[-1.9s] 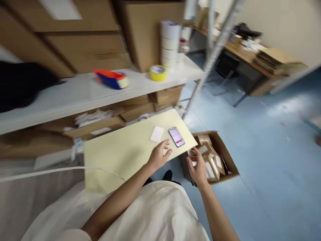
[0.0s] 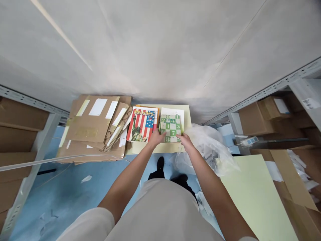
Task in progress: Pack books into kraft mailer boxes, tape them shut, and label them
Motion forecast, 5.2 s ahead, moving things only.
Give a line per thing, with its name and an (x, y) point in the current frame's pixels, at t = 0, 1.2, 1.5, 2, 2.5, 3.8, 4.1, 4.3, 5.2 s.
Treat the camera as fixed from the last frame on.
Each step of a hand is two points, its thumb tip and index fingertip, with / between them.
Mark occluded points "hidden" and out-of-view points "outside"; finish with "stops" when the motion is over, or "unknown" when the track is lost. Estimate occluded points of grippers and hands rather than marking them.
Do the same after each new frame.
green checkered number book: (171, 127) outside outside outside outside outside outside outside outside
left hand: (166, 132)/(163, 130) (264, 220)/(253, 207) outside/(275, 227) (297, 235)/(282, 223) outside (294, 239)/(282, 229) outside outside outside/(309, 236)
right hand: (176, 135)/(176, 134) outside/(310, 235) outside outside outside outside outside outside outside

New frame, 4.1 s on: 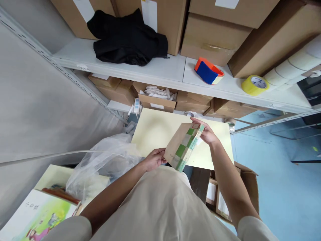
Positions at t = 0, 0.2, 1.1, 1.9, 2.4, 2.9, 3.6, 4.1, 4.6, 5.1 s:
green checkered number book: (183, 146) (183, 142) (177, 136) (155, 122) (149, 120) stops
orange and blue tape dispenser: (209, 71) (209, 71) (209, 71) (209, 71) (209, 71) (209, 71) (209, 71) (208, 72) (205, 132) (190, 145)
left hand: (166, 152)/(170, 151) (171, 153)/(173, 154) (166, 143)/(167, 137) (145, 128)/(147, 122) (140, 124)/(141, 120) (141, 124)/(142, 121) (195, 92)/(194, 88) unknown
right hand: (195, 130)/(192, 120) (192, 128)/(190, 121) (188, 141)/(184, 136) (160, 122)/(161, 121) (156, 122)/(155, 121) (157, 123)/(160, 121) (227, 81)/(227, 80) (225, 71)/(225, 69) (211, 143)/(213, 136) (193, 154)/(194, 148)

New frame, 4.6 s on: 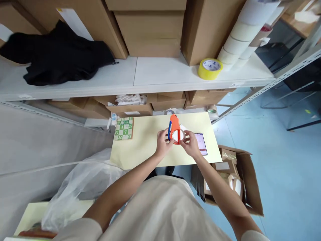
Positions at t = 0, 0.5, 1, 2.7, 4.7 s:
orange and blue tape dispenser: (175, 131) (169, 146) (173, 144) stops
left hand: (172, 139)/(170, 129) (168, 153)/(166, 145) (171, 149)/(169, 143) (82, 194)/(83, 183) (111, 155)/(112, 150)
right hand: (180, 141)/(182, 133) (174, 154)/(175, 147) (178, 151)/(181, 146) (102, 185)/(103, 179) (165, 148)/(164, 141)

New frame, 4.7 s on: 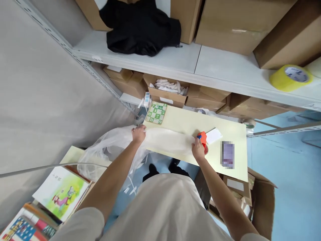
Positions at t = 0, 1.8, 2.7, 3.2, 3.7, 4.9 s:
green checkered number book: (156, 113) (160, 110) (178, 144) (178, 144) (178, 142) (169, 132)
white foam wrap sheet: (168, 141) (162, 137) (162, 137) (163, 138) (164, 137) (166, 132)
left hand: (144, 132)/(146, 128) (153, 114)/(153, 113) (169, 149)/(171, 140) (169, 149)/(173, 140) (169, 146)/(173, 138) (158, 127)/(157, 125)
right hand: (194, 144)/(194, 137) (164, 116)/(165, 113) (184, 156)/(187, 150) (183, 152)/(188, 151) (184, 146)/(185, 145) (169, 132)/(167, 132)

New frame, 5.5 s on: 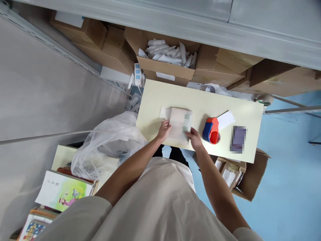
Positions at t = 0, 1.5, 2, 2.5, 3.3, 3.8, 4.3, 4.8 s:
green checkered number book: (179, 125) (156, 98) (155, 93) stops
white foam wrap sheet: (176, 125) (157, 98) (155, 94) stops
left hand: (171, 125)/(170, 122) (150, 109)/(146, 102) (150, 106)/(144, 98) (153, 157)/(153, 150) outside outside outside unknown

